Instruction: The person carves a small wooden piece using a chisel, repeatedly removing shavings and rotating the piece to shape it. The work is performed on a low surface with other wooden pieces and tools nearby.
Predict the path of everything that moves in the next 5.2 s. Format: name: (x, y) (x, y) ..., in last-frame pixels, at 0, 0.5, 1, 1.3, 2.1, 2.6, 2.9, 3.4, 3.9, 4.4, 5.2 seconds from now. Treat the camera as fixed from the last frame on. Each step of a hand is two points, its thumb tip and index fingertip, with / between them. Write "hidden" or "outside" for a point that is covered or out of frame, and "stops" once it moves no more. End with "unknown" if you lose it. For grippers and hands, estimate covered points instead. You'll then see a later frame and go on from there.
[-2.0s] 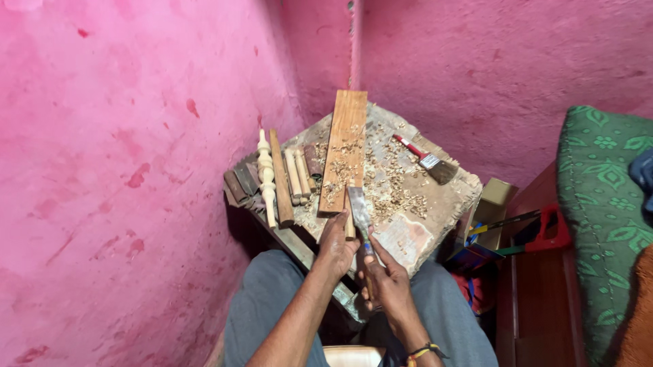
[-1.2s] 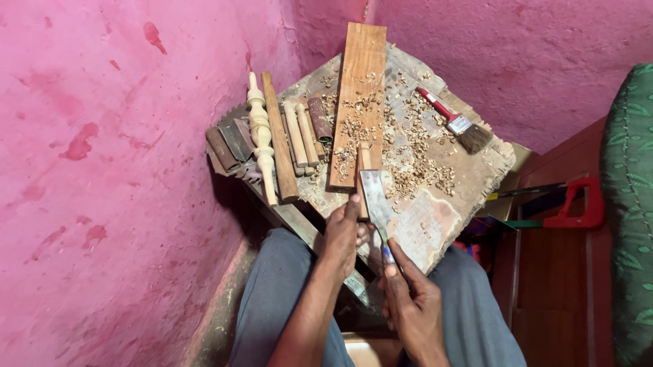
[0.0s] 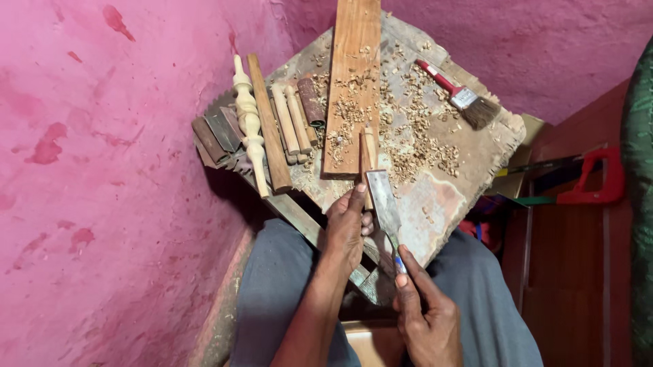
wide chisel with wooden handle: (395, 248) (403, 245) (404, 250) (506, 209) (515, 241) (419, 236) (402, 250) (395, 255) (395, 248) (397, 264) (397, 251)
small wooden workpiece: (368, 167) (370, 163) (369, 173) (367, 169) (386, 172) (371, 178) (372, 169) stops
left hand: (363, 189)/(375, 197) (362, 183)/(371, 193) (361, 187)/(372, 200) (360, 184)/(374, 196) (377, 184)/(392, 197) (365, 189)/(374, 199) (367, 184)/(375, 195) (367, 189)/(375, 196) stops
right hand: (399, 280)/(402, 255) (409, 272)/(412, 243) (414, 279)/(414, 251) (512, 241)/(509, 209) (503, 277)/(522, 244) (420, 274)/(427, 241) (404, 291)/(414, 254) (397, 290)/(407, 261) (398, 288)/(405, 257) (402, 280)/(409, 252) (406, 285)/(410, 258)

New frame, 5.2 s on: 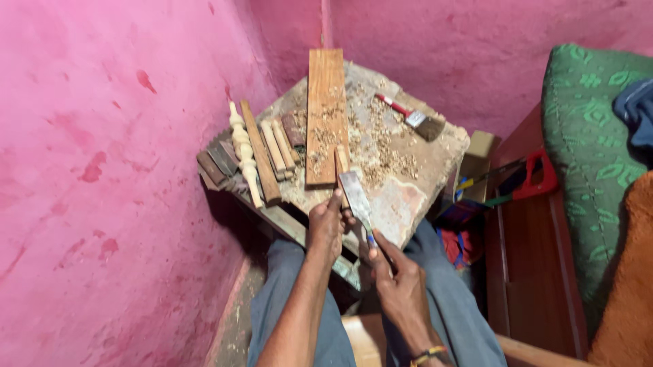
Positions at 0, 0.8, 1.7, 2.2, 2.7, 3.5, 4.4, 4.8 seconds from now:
left hand: (339, 191)/(348, 197) (352, 211)/(331, 184) (354, 211)/(340, 186) (350, 208)/(337, 181) (352, 210)/(338, 186) (348, 209)/(338, 180) (352, 207)/(340, 181) (351, 204)/(338, 180)

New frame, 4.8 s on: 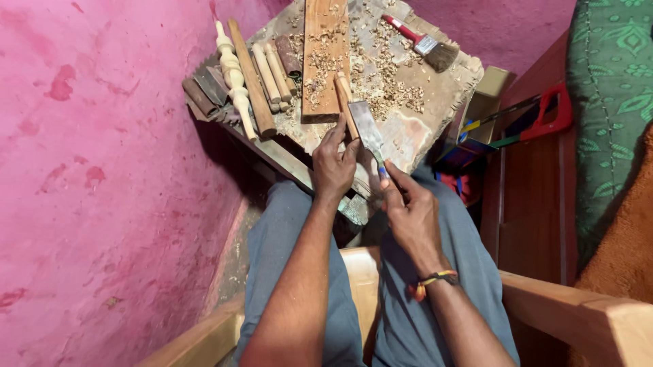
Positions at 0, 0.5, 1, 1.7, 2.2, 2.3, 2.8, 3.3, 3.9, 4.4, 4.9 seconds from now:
wide chisel with wooden handle: (379, 160) (377, 169) (374, 164) (374, 158) (373, 171) (378, 175) (373, 159) (375, 174) (369, 150) (378, 172) (375, 165)
right hand: (385, 191)/(388, 170) (382, 193)/(385, 174) (379, 187)/(383, 168) (380, 186)/(383, 166) (382, 190)/(385, 171) (382, 191)/(385, 172) (381, 188)/(384, 168) (380, 187)/(383, 168) (375, 169)/(380, 150) (381, 187)/(385, 168) (382, 191)/(384, 170)

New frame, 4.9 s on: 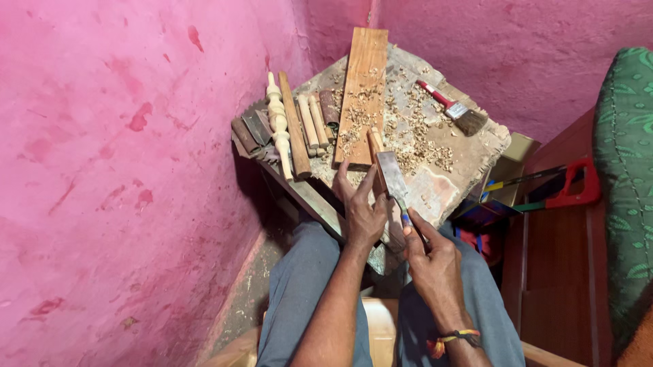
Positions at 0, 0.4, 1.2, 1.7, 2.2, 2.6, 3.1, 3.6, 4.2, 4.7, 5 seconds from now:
right hand: (408, 234)/(411, 214) (408, 230)/(413, 211) (406, 242)/(411, 223) (406, 246)/(410, 227) (404, 238)/(409, 219) (404, 229)/(408, 212) (404, 229)/(409, 210) (403, 236)/(407, 216) stops

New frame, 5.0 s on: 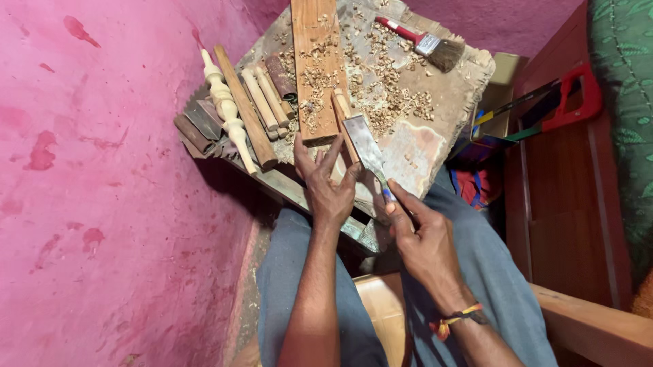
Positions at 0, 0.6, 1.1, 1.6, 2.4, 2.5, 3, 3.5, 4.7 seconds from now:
right hand: (393, 217)/(395, 193) (390, 210)/(393, 188) (391, 208)/(393, 185) (391, 210)/(394, 187) (387, 195)/(390, 171) (388, 201)/(390, 177) (394, 223)/(394, 200) (395, 219)/(395, 197) (388, 203)/(388, 181)

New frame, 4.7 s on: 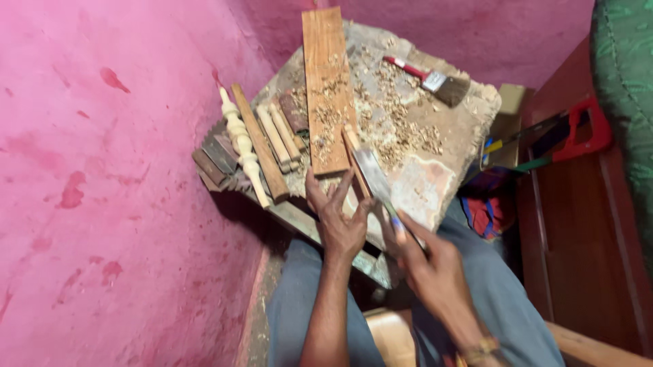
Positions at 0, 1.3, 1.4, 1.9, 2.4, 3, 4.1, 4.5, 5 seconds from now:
wide chisel with wooden handle: (392, 212) (393, 211) (397, 225) (387, 191) (400, 220) (395, 221) (398, 229) (389, 215) (395, 231)
right hand: (400, 231)/(398, 209) (402, 240)/(399, 217) (401, 232)/(399, 213) (398, 230)/(398, 207) (407, 240)/(405, 216) (410, 261)/(406, 237) (407, 257)/(405, 234) (403, 251)/(400, 229) (402, 241)/(397, 223)

